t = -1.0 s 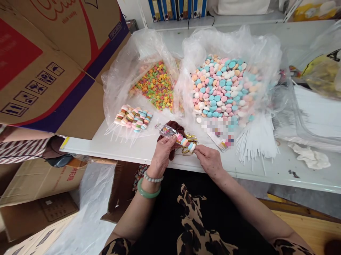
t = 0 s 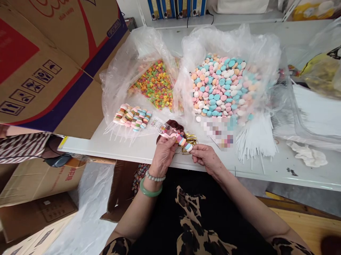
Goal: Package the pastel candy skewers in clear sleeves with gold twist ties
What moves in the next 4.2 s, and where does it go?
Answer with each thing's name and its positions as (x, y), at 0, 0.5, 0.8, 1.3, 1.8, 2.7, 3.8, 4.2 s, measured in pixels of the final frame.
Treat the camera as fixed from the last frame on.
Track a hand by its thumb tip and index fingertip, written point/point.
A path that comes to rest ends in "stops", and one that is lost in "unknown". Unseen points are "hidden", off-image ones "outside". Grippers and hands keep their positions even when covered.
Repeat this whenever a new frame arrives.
clear printed sleeve: (166, 130) (168, 129) (168, 131) (161, 131) (169, 130) (168, 130) (174, 128) (172, 128)
left hand: (177, 136)/(175, 131) (178, 136)/(179, 135) (181, 138)/(181, 136) (171, 131)/(171, 131) (180, 136)/(178, 134) (183, 138)/(182, 139) (182, 135)/(182, 133) (179, 133)/(184, 133)
right hand: (191, 151)/(191, 154) (197, 148)/(194, 151) (195, 149)/(190, 149) (195, 149)/(191, 150) (193, 150)/(193, 153) (198, 149)/(193, 150) (192, 151)/(193, 155) (191, 151)/(192, 152)

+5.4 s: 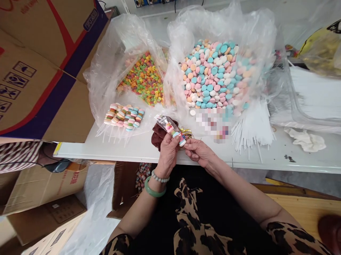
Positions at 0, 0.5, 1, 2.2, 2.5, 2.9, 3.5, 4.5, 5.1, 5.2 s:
clear printed sleeve: (167, 125) (166, 126) (171, 126) (168, 128) (169, 128) (171, 129) (171, 128) (173, 127) (172, 129) (172, 129)
left hand: (181, 135)/(178, 132) (175, 131)/(175, 132) (179, 134)/(180, 137) (174, 131)/(175, 129) (177, 131)/(178, 128) (183, 133)/(183, 134) (177, 132)/(181, 134) (184, 141)/(183, 141) (181, 140)/(182, 144) (180, 140)/(182, 143)
right hand: (184, 146)/(185, 146) (184, 143)/(188, 147) (187, 138)/(189, 144) (184, 141)/(188, 147) (186, 140)/(188, 149) (186, 139)/(189, 148) (185, 142)/(186, 143) (186, 143)/(188, 147) stops

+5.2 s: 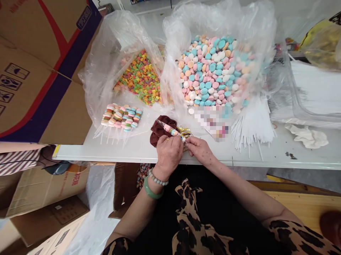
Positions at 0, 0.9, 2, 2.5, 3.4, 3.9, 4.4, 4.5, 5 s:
pastel candy skewer: (172, 130) (172, 127) (168, 130) (175, 130) (159, 136) (174, 133) (168, 131) (172, 130) (176, 128)
clear printed sleeve: (170, 129) (171, 127) (166, 129) (175, 127) (157, 134) (175, 131) (168, 129) (172, 128) (177, 126)
left hand: (179, 139)/(181, 142) (175, 140)/(176, 143) (178, 136)/(179, 137) (179, 139)/(182, 141) (168, 147)/(170, 152) (169, 148)/(170, 149) (165, 140)/(163, 146) (172, 139)/(170, 142) (174, 138)/(172, 142)
right hand: (186, 144)/(186, 149) (185, 144)/(187, 149) (183, 144)/(184, 146) (175, 142)/(182, 150) (173, 149)/(175, 147) (186, 136)/(185, 132) (201, 139)/(198, 142) stops

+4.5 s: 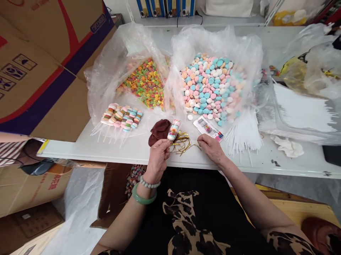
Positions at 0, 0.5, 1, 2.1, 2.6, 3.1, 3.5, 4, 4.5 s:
pastel candy skewer: (173, 132) (177, 130) (186, 136) (191, 140) (184, 179) (160, 165) (154, 173) hidden hidden
clear printed sleeve: (174, 130) (178, 129) (187, 134) (192, 138) (184, 180) (160, 165) (154, 173) hidden hidden
gold twist tie: (196, 145) (195, 143) (186, 143) (185, 149) (174, 152) (164, 147) (161, 171) hidden hidden
left hand: (173, 141)/(170, 144) (175, 140)/(172, 144) (187, 143)/(184, 148) (186, 147)/(183, 153) (178, 159)/(171, 159) (163, 149)/(173, 158) (148, 179)/(153, 173) (163, 160)/(163, 165) (201, 146)/(199, 148)
right hand: (199, 141)/(198, 144) (199, 144)/(197, 147) (190, 143)/(185, 144) (185, 151)/(185, 143) (178, 159)/(179, 165) (166, 153)/(172, 154) (169, 163)/(169, 165) (214, 128)/(215, 129) (222, 126)/(221, 127)

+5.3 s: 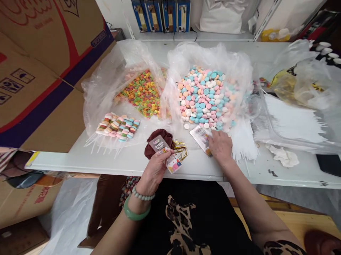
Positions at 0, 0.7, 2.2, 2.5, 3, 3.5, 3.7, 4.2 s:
clear printed sleeve: (166, 154) (146, 158) (144, 160) (145, 161) (139, 162) (111, 163) (96, 168) (98, 166)
pastel candy skewer: hidden hidden hidden hidden hidden hidden (118, 133) (135, 128)
left hand: (174, 151)/(172, 152) (149, 156)/(149, 160) (133, 153)/(137, 155) (131, 152)/(132, 157) (125, 154)/(129, 160) (110, 162)/(118, 163) (100, 166)/(105, 169) (98, 165)/(108, 167)
right hand: (211, 138)/(211, 135) (192, 137)/(192, 138) (150, 161)/(155, 166) (150, 163)/(154, 166) (146, 164)/(150, 167) (123, 160)/(130, 165) (114, 154)/(117, 155) (140, 141)/(141, 140)

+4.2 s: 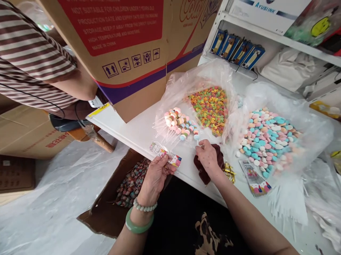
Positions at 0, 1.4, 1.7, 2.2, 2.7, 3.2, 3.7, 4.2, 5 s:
clear printed sleeve: (165, 154) (238, 155) (242, 157) (240, 157) (239, 157) (241, 152) (235, 159) (228, 158) (246, 159)
pastel candy skewer: (195, 132) (264, 183) (266, 182) (259, 182) (262, 179) (274, 196) (272, 182) (258, 172) (289, 196)
left hand: (170, 155)/(169, 158) (238, 150)/(238, 156) (243, 152)/(243, 157) (239, 152)/(238, 158) (238, 154)/(238, 159) (243, 151)/(239, 155) (239, 159)/(234, 160) (232, 158)/(229, 160) (246, 156)/(247, 162)
right hand: (198, 147)/(197, 146) (272, 212)/(267, 216) (272, 210)/(268, 216) (267, 208)/(263, 213) (268, 207)/(264, 212) (294, 225)/(288, 230) (277, 188)/(282, 195) (256, 170)/(266, 176) (307, 225)/(293, 222)

